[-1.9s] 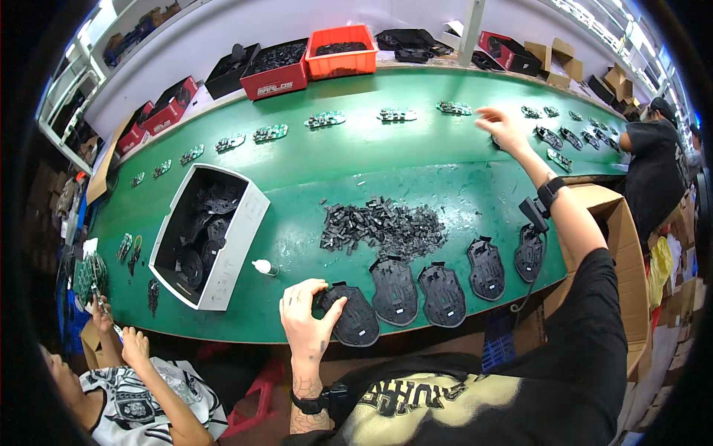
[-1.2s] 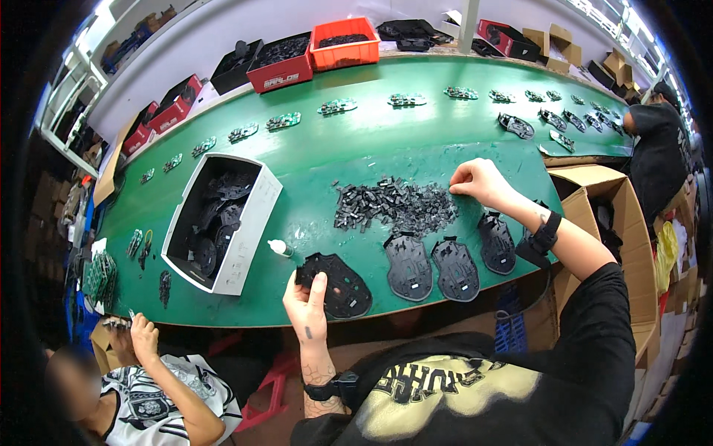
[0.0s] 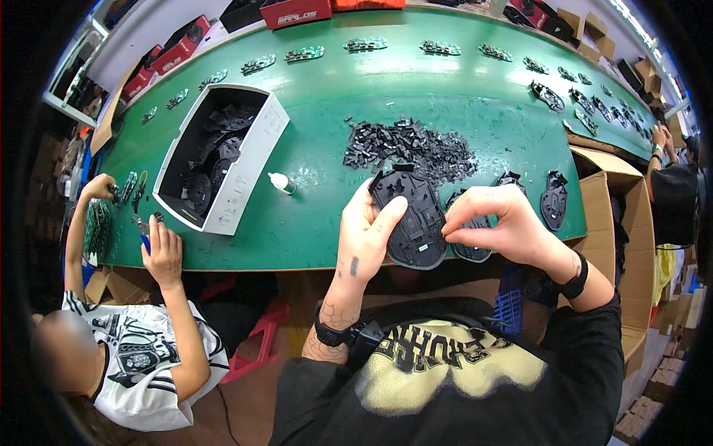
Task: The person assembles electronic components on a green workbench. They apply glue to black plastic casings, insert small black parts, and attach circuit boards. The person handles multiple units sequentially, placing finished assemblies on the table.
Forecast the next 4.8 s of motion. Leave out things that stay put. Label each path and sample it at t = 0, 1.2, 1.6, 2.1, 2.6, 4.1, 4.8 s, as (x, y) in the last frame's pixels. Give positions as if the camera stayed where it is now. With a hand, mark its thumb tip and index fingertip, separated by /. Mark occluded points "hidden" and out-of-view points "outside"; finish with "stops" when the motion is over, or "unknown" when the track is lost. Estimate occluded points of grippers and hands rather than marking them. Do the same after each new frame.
black plastic mouse base: (410, 219) (366, 223) (386, 210) (400, 173) (452, 160) (540, 90) (540, 90)
green mouse circuit board: (586, 122) (586, 122) (586, 122) (586, 122) (586, 122) (571, 116) (449, 193)
left hand: (401, 198)/(400, 176) (358, 214)/(354, 191) (368, 203)/(360, 178) (393, 184)/(363, 155) (412, 180)/(381, 149) (337, 232)/(327, 209) (385, 204)/(430, 168)
right hand: (457, 239)/(450, 230) (425, 131)/(419, 125) (424, 127)/(413, 122) (422, 170)/(415, 162) (426, 167)/(427, 165) (576, 120)/(572, 110) (494, 213)/(464, 162)

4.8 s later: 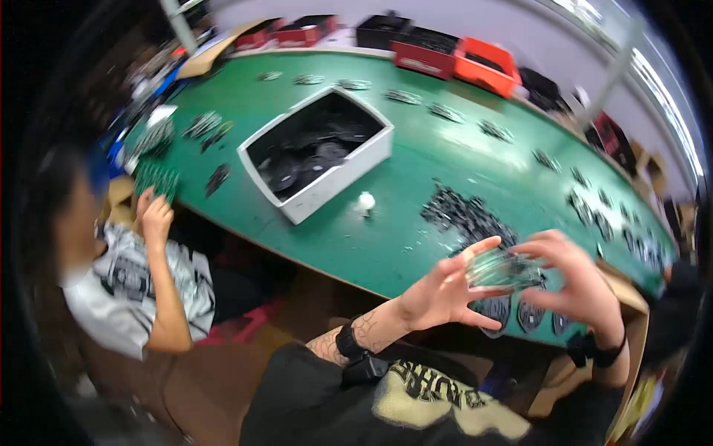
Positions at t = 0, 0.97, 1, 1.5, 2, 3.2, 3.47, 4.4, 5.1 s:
green mouse circuit board: (504, 271) (408, 330) (408, 331) (386, 280) (405, 277) (448, 315) (449, 314) (453, 307) (456, 299)
left hand: (464, 259)/(496, 247) (375, 353)/(384, 348) (377, 352)/(385, 348) (372, 302)/(367, 241) (388, 303)/(383, 240) (447, 318)/(453, 302) (446, 316)/(453, 301) (451, 310)/(456, 295) (448, 305)/(454, 287)
right hand: (528, 299)/(523, 252) (518, 253)/(517, 245) (518, 252)/(517, 246) (520, 249)/(522, 244) (518, 252)/(519, 245) (485, 303)/(512, 313) (483, 303)/(512, 310) (482, 294)/(501, 300) (479, 288)/(492, 274)

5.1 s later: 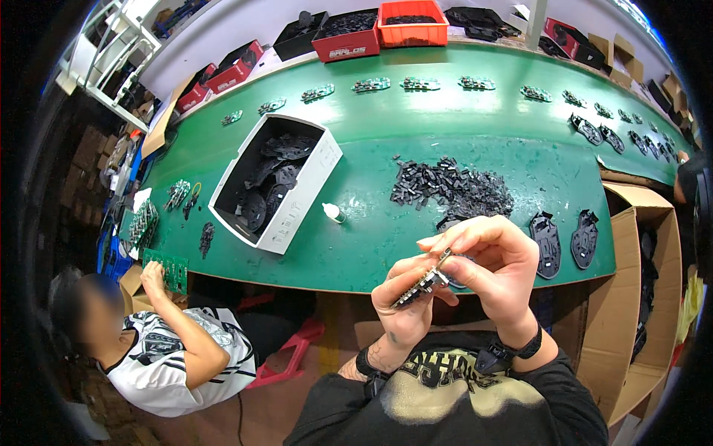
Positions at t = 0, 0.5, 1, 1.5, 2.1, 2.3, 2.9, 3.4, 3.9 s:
green mouse circuit board: (422, 285) (429, 283) (334, 294) (235, 291) (238, 277) (237, 277) (238, 277) (240, 276) (321, 292)
left hand: (429, 290)/(423, 271) (441, 291)/(433, 268) (329, 286)/(301, 258) (221, 284)/(211, 281) (224, 271)/(216, 265) (226, 271)/(217, 264) (227, 270)/(220, 261) (226, 268)/(218, 259) (317, 284)/(316, 263)
right hand: (444, 266)/(453, 247) (455, 261)/(462, 246) (399, 293)/(403, 274) (471, 243)/(470, 242) unknown

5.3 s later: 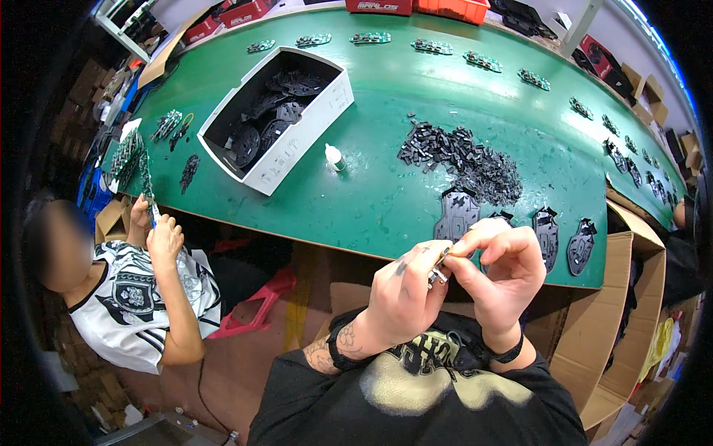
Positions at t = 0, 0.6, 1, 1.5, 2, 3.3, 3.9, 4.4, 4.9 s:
green mouse circuit board: (438, 271) (449, 263) (448, 261) (449, 261) (458, 267) (468, 277) hidden hidden hidden
left hand: (444, 271)/(440, 246) (445, 267)/(448, 237) (444, 261)/(446, 238) (449, 270)/(450, 238) (450, 277)/(457, 241) (447, 287)/(461, 251) (475, 264)/(473, 226) (436, 252)/(419, 227) (434, 258)/(421, 235)
right hand: (448, 260)/(483, 256) (455, 254)/(477, 245) (455, 255)/(475, 247) (463, 254)/(479, 248) (471, 259)/(497, 268) (476, 275)/(489, 271) (497, 238)/(504, 233) (462, 203)/(460, 188) (463, 204)/(458, 195)

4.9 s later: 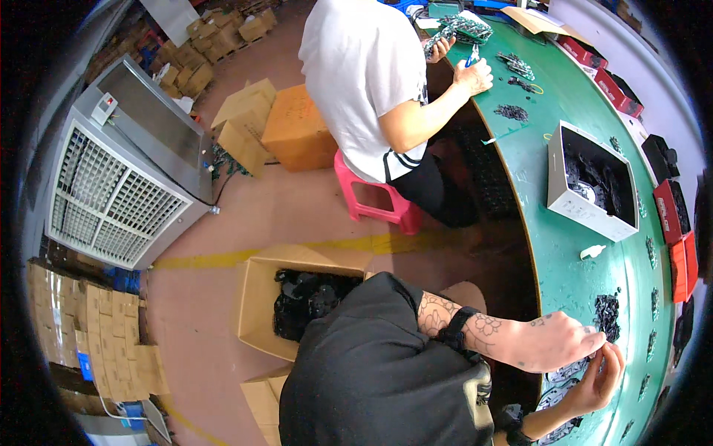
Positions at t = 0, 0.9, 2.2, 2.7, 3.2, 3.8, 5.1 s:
left hand: (580, 354)/(591, 338) (565, 375)/(585, 359) (558, 381)/(588, 377) (560, 380)/(590, 380) (566, 384)/(591, 377) (558, 388)/(588, 378) (547, 195)/(555, 177)
right hand: (599, 353)/(607, 346) (583, 378)/(593, 375) (578, 390)/(595, 400) (583, 387)/(600, 403) (589, 388)/(601, 399) (582, 386)/(591, 400) outside

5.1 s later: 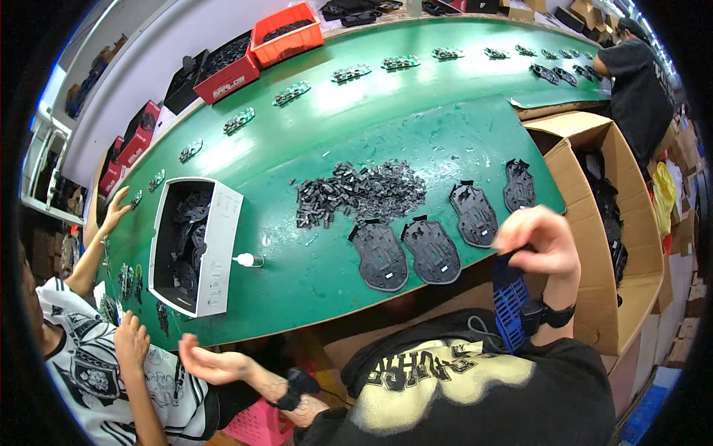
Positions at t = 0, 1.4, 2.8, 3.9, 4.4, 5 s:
black plastic mouse base: (379, 255) (389, 271) (343, 270) (388, 232) (468, 124) (534, 82)
left hand: (211, 329)/(193, 320) (381, 255)/(364, 230) (330, 258)/(311, 240) (376, 234)/(348, 209) (361, 266)/(329, 238) (316, 292)/(317, 283)
right hand: (514, 260)/(517, 246) (426, 283)/(419, 275) (361, 194)/(362, 192) (396, 224)/(394, 211) (473, 111)/(462, 107) (530, 75)/(544, 74)

